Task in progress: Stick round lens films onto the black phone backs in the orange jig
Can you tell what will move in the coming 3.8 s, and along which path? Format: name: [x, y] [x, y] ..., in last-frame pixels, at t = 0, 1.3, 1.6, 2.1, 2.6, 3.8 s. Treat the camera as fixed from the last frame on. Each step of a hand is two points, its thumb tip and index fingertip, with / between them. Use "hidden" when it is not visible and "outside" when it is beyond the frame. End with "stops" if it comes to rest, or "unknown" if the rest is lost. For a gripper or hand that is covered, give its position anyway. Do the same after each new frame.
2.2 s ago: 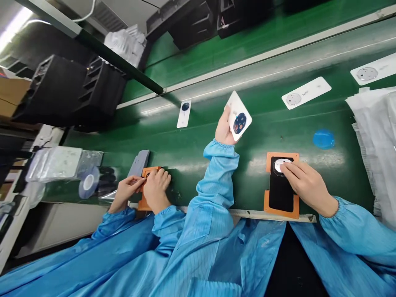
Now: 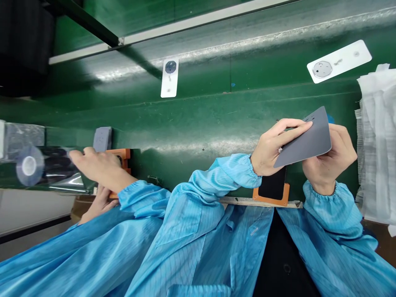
white phone back cover: [304, 139] [259, 129] [277, 174] [276, 175] [273, 173] [330, 165]
round lens film: [276, 156] [276, 156] hidden hidden hidden [290, 161]
left hand: [306, 151]/[319, 129] [252, 128]/[258, 112] [265, 171]/[279, 163] [264, 173]/[277, 165] [265, 168]/[274, 163] [287, 171]/[283, 142]
right hand: [306, 135]/[305, 130] [334, 137]/[338, 146] [295, 172]/[282, 166] [296, 173]/[284, 169] [287, 171]/[277, 156] [325, 167]/[319, 156]

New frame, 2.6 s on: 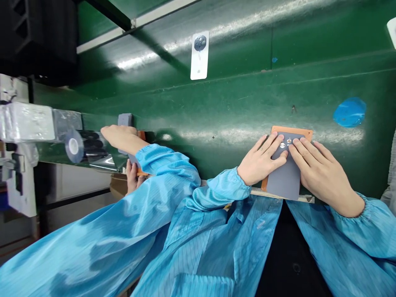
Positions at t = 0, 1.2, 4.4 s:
white phone back cover: [285, 165] [365, 169] outside
white phone back cover: [199, 55] [199, 55] [244, 86]
round lens film: hidden [307, 155] [341, 9]
left hand: [275, 159]/[286, 154] [302, 164]/[299, 131] [224, 96]/[231, 82]
right hand: [300, 163]/[290, 147] [350, 162]/[345, 149] [338, 172]/[350, 152]

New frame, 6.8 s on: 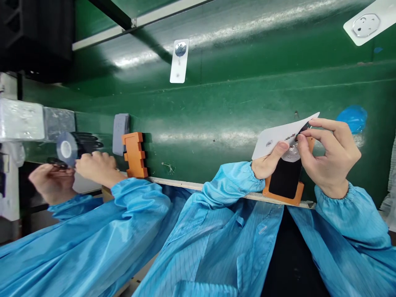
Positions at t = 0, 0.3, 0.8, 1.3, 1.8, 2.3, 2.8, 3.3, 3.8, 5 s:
white phone back cover: [285, 137] [285, 136] [291, 140] [295, 140] [287, 138] [294, 175] [289, 171] [289, 169] [348, 179] [374, 134]
round lens film: [291, 153] [291, 153] [291, 153] [291, 153] [291, 153] hidden hidden hidden [300, 156] [333, 129]
left hand: [287, 142]/[293, 138] [286, 142]/[294, 137] [293, 153]/[299, 134] [293, 149]/[300, 135] [268, 141]/[276, 120] [279, 171]/[293, 163] [275, 167]/[286, 161] [272, 175]/[284, 164] [296, 167]/[295, 141] [329, 132]/[307, 132]
right hand: [302, 138]/[298, 135] [302, 138]/[298, 135] [305, 137]/[300, 134] [305, 134]/[302, 137] [378, 130]/[373, 135] [308, 175]/[296, 164] [302, 172]/[291, 151] [300, 182]/[290, 160] unknown

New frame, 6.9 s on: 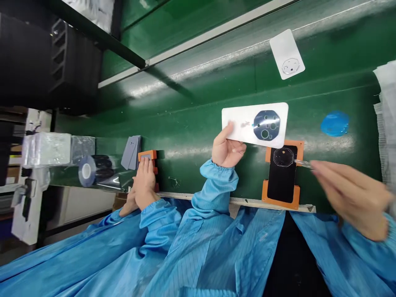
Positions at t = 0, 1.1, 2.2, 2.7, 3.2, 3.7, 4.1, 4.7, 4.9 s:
white phone back cover: [255, 125] [247, 133] [281, 151] [283, 149] [261, 130] [282, 174] [285, 176] [283, 173] [282, 173]
left hand: [236, 121]/[241, 115] [263, 137]/[258, 136] [170, 109]/[190, 100] unknown

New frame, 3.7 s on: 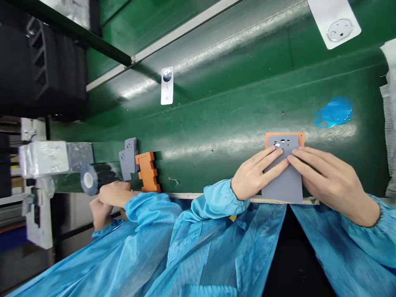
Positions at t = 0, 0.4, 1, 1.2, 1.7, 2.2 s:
left hand: [272, 173]/[288, 162] [272, 174]/[286, 163] [271, 170]/[281, 158] [270, 175]/[281, 162] [282, 140]/[283, 131] [291, 137]/[284, 134]
right hand: [304, 170]/[290, 160] [305, 174]/[288, 166] [298, 170]/[283, 153] [299, 176]/[285, 158] stops

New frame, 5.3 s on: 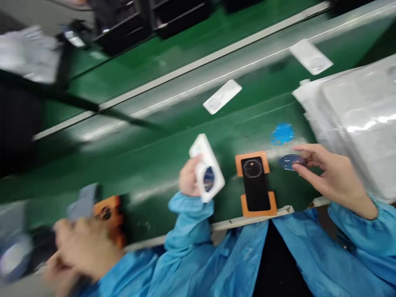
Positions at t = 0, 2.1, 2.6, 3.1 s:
white phone back cover: [207, 167] [232, 167] [239, 164] [246, 161]
round lens film: [291, 162] [246, 169] [246, 169] hidden
left hand: [204, 152]/[209, 161] [233, 177]/[241, 160] unknown
right hand: [296, 167]/[290, 151] [245, 162]/[239, 162] [267, 147]/[266, 151] [250, 156]/[249, 160]

